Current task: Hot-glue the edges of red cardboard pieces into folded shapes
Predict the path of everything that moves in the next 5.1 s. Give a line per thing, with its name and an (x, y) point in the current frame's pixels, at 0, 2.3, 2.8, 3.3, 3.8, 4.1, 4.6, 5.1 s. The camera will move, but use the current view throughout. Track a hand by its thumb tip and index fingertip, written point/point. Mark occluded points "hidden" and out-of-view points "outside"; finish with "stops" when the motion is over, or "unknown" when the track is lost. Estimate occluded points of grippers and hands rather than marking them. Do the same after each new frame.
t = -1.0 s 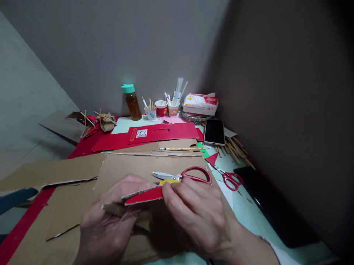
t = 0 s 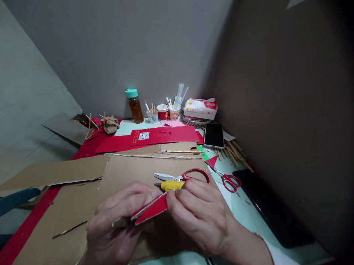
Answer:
folded red cardboard shape: (150, 211) (153, 232) (158, 237) (157, 238) (155, 229) (154, 231) (151, 245) (152, 246)
left hand: (153, 207)/(161, 207) (149, 239)/(166, 211) unknown
right hand: (176, 205)/(164, 203) (178, 216)/(167, 215) (173, 215)/(184, 228) (183, 217)/(173, 224) (178, 225)/(170, 218) (177, 225)/(169, 218) (172, 229)/(163, 227) (176, 231)/(162, 227)

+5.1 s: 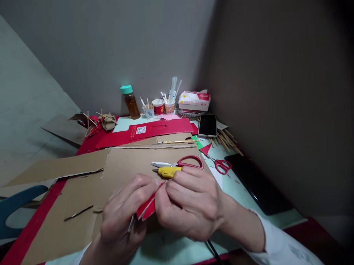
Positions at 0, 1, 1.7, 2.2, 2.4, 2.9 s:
folded red cardboard shape: (147, 208) (143, 205) (143, 209) (141, 213) (141, 208) (131, 201)
left hand: (157, 205)/(163, 191) (149, 196)/(161, 193) (153, 200)/(163, 201) (156, 200)/(159, 215) (150, 196)/(154, 216) (130, 189)/(135, 209)
right hand: (166, 196)/(156, 197) (159, 198)/(154, 199) (158, 203)/(163, 211) (156, 216)/(167, 222) (155, 212)/(161, 217) (122, 217)/(153, 202)

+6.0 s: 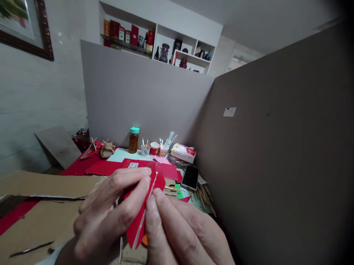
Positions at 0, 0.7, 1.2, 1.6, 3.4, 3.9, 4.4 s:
folded red cardboard shape: (143, 206) (149, 200) (152, 190) (152, 192) (166, 169) (153, 175) (135, 180)
left hand: (128, 222)/(154, 184) (137, 195)/(161, 185) (142, 190)/(156, 185) (138, 188)/(155, 195) unknown
right hand: (154, 210)/(140, 206) (170, 198)/(151, 193) (170, 205)/(150, 188) (162, 193)/(152, 183) (155, 190)/(184, 151) (139, 194)/(169, 155) (119, 205)/(155, 154)

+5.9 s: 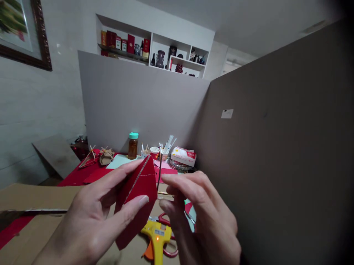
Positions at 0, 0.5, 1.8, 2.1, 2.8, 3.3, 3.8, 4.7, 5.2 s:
folded red cardboard shape: (138, 197) (141, 200) (122, 188) (121, 192) (145, 206) (146, 213) (148, 223) (129, 203) (128, 202)
left hand: (155, 193)/(145, 164) (156, 196)/(149, 168) (132, 165)/(132, 140) (130, 170)/(129, 139) (143, 178)/(146, 171) (145, 184)/(152, 177) (150, 185)/(158, 182) (120, 164)/(118, 162) (118, 168)/(116, 167)

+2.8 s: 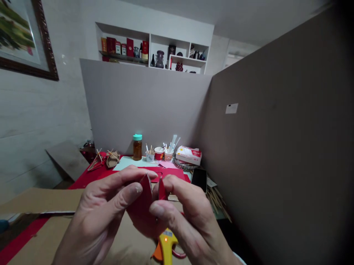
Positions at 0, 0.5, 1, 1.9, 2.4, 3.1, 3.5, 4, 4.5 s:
folded red cardboard shape: (147, 208) (150, 215) (152, 225) (132, 204) (131, 203) (134, 204) (134, 208) (148, 187) (151, 187)
left hand: (145, 179)/(147, 172) (147, 185)/(154, 178) (153, 186)/(160, 183) (122, 166)/(120, 164) (120, 170)/(118, 169) (125, 165)/(126, 164) (129, 163)/(127, 163) (138, 164)/(139, 155) (143, 170)/(144, 159)
right hand: (151, 202)/(157, 213) (155, 195)/(165, 228) (153, 197)/(176, 226) (141, 196)/(132, 174) (143, 198)/(132, 175) (144, 194)/(130, 177) (144, 193)/(131, 177) (151, 187)/(150, 166) (163, 191)/(149, 166)

